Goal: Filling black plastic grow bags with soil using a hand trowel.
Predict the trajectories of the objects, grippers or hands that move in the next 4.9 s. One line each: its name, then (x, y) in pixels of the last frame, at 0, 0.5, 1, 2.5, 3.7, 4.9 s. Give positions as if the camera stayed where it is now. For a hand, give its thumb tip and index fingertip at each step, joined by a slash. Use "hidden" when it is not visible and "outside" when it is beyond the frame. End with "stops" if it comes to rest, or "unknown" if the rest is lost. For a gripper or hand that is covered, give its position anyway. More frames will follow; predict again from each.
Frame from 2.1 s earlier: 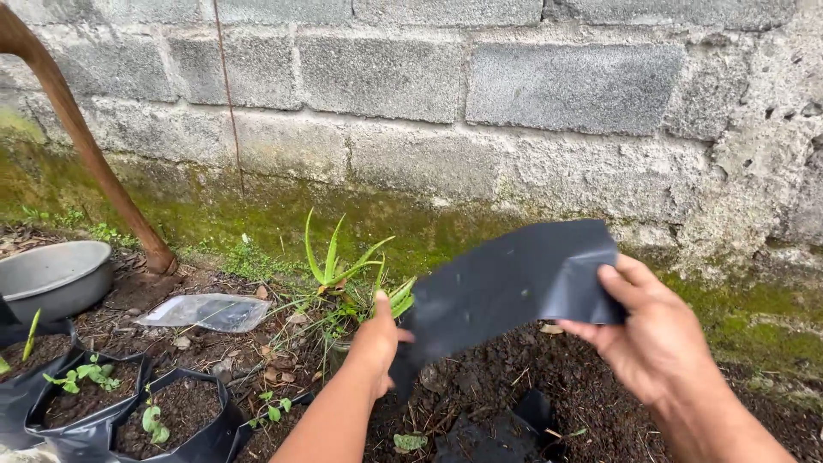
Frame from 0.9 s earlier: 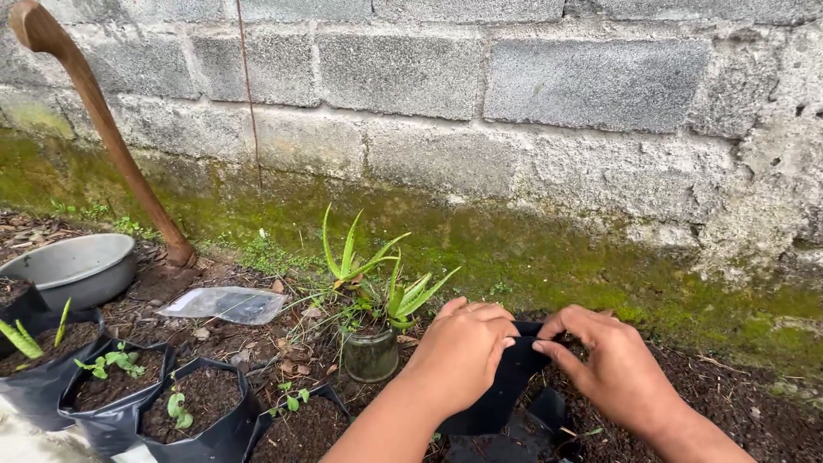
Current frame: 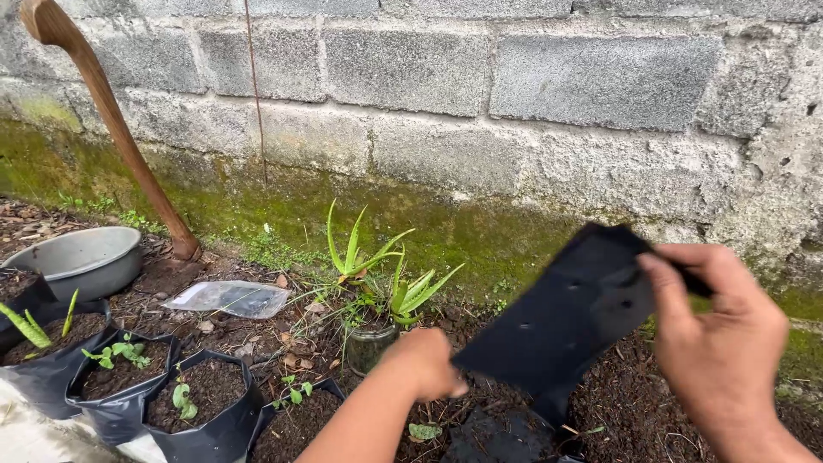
flat black plastic grow bag: (566, 315) (577, 351) (532, 374) (290, 329) (332, 419) (307, 428)
flat black plastic grow bag: (504, 435) (504, 435) (504, 435) (504, 435) (504, 435) (518, 418)
left hand: (464, 394)/(442, 372) (492, 363)/(459, 303) (503, 311)/(510, 324) (257, 329)/(252, 322) (296, 400)/(314, 403) (391, 361)/(393, 334)
right hand: (648, 265)/(653, 258) (591, 309)/(595, 296) (572, 316)/(579, 306) (534, 368)/(537, 361) (482, 399)/(479, 390) (554, 420)/(595, 419)

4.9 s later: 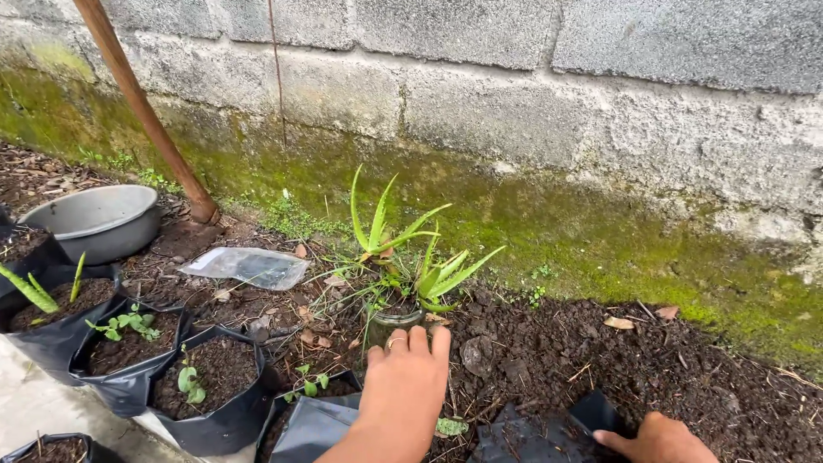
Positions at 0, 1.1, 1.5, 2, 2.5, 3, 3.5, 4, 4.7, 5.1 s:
flat black plastic grow bag: (559, 431) (670, 365) (690, 461) outside (809, 416) (785, 387) (744, 439) (748, 402) (693, 415) (566, 401)
left hand: (426, 373)/(429, 340) (561, 437)/(535, 390) (616, 354)/(596, 344) (651, 389)/(630, 366) (555, 333)/(529, 322) (556, 331)/(522, 336) (570, 334)/(541, 339) (562, 358)/(568, 314) (633, 367)/(586, 339) (555, 319)/(535, 315)
right hand: (605, 440)/(653, 442) (802, 279)/(767, 291) (793, 408)/(819, 417) (715, 376)/(719, 364) (799, 325)/(812, 318) (819, 321)/outside (774, 333)/(792, 333) (813, 330)/(819, 335) outside/(790, 316) (746, 351)/(758, 337)

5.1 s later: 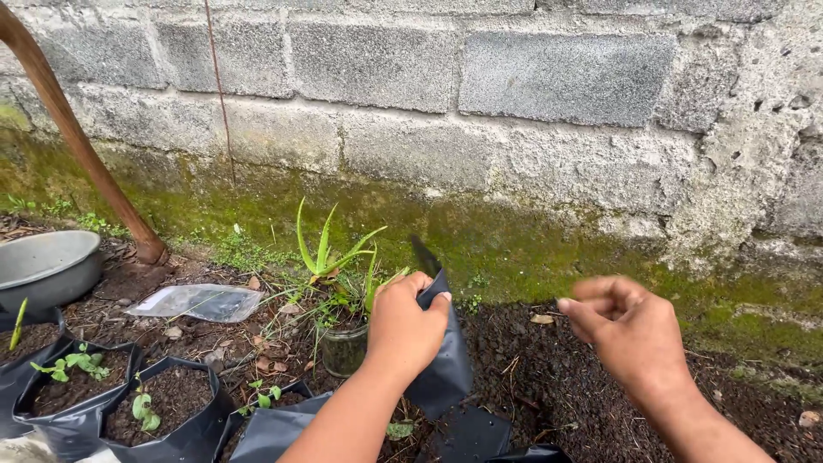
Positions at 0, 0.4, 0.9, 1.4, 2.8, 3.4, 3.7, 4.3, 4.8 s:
flat black plastic grow bag: (444, 347) (444, 340) (454, 326) (331, 381) (251, 428) stops
flat black plastic grow bag: (473, 435) (473, 435) (473, 435) (473, 435) (457, 424) (443, 338) (476, 336) (532, 363) (600, 317)
left hand: (446, 297)/(434, 297) (435, 291)/(435, 292) (425, 296)/(412, 288) (327, 326)/(322, 329) (336, 327)/(331, 313) (341, 330)/(343, 310) (368, 330)/(358, 309) (483, 351)/(484, 324) (545, 335)/(533, 251)
right hand: (569, 305)/(581, 296) (524, 322)/(530, 340) (520, 300)/(515, 305) (501, 324)/(481, 341) (489, 429)/(489, 407) (467, 345)/(475, 338) (507, 315)/(515, 305) (588, 350)/(582, 353) (620, 326)/(633, 325)

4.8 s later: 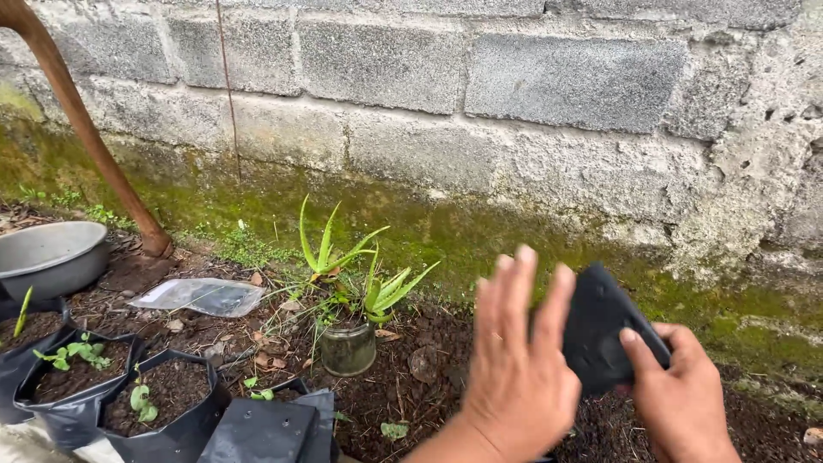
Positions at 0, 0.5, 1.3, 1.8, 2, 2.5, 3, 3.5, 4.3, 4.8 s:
flat black plastic grow bag: (607, 332) (588, 358) (508, 367) (485, 358) (490, 357) (399, 335) (279, 441) (262, 430) stops
open black grow bag with soil: (522, 462) (522, 462) (522, 462) (522, 462) (522, 462) (522, 462) (522, 462) (522, 462) (522, 462) outside
left hand: (550, 350)/(540, 264) (548, 380)/(540, 272) (490, 322)/(485, 314) (470, 322)/(465, 314) (474, 319)/(470, 308) (374, 284)/(377, 288) (227, 421)/(218, 421) (373, 326)/(330, 311) (617, 309)/(623, 342) (578, 425)/(563, 424)
right hand: (628, 342)/(642, 341) (615, 335)/(630, 328) (554, 351)/(551, 340) (546, 359)/(558, 364) (538, 373)/(543, 345) (516, 373)/(548, 324) (549, 385)/(562, 365) (692, 339)/(628, 358) (676, 391)/(671, 360) unknown

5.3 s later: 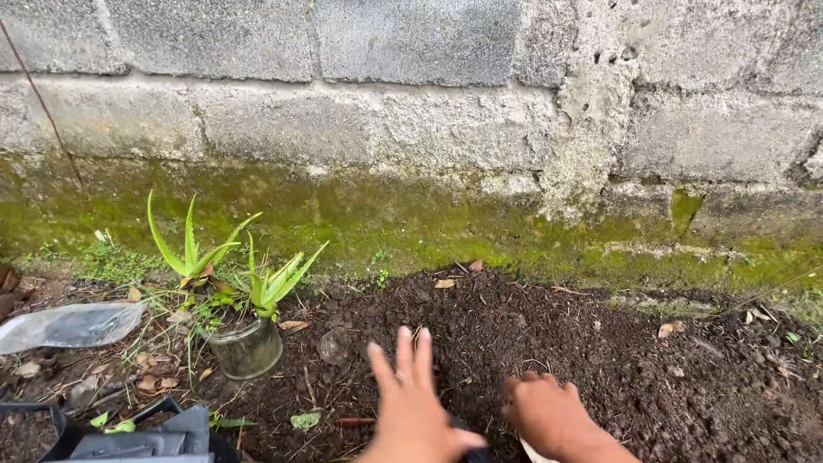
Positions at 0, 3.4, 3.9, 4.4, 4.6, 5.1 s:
open black grow bag with soil: (473, 450) (454, 423) (449, 439) stops
hand trowel with wooden handle: (538, 453) (538, 453) (538, 453) (607, 401) (629, 385) (581, 402)
left hand: (468, 444)/(414, 410) (446, 443)/(442, 415) (448, 387)/(441, 339) (436, 368)/(430, 324) (437, 366)/(431, 322) (437, 363)/(435, 342)
right hand: (506, 413)/(513, 397) (496, 429)/(491, 394) unknown

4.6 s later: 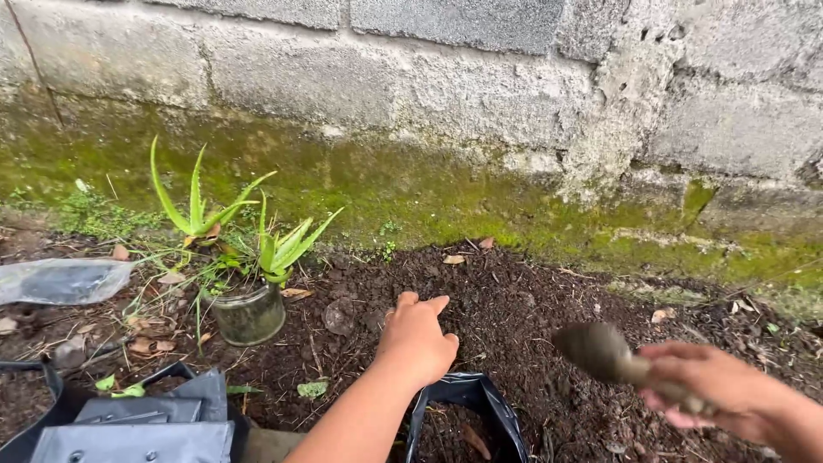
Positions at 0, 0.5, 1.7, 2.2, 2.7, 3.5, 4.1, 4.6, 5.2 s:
hand trowel with wooden handle: (628, 367) (576, 381) (584, 351) (582, 398) (514, 420) (613, 385) (542, 384) (565, 356) (595, 368)
left hand: (451, 341)/(443, 297) (449, 338)/(445, 317) (420, 426)/(419, 371) (434, 453)/(406, 392) (417, 436)/(404, 394) (431, 366)/(412, 337) (413, 313)/(396, 307) (410, 308)/(395, 305) (403, 320)/(385, 318)
right hand: (645, 374)/(639, 363) (609, 386)/(603, 385) (628, 364)/(620, 369) (645, 404)/(628, 398) (560, 462)/(530, 419) (645, 380)/(641, 387) (554, 382)/(553, 394) (596, 372)/(583, 378) (657, 379)/(640, 374)

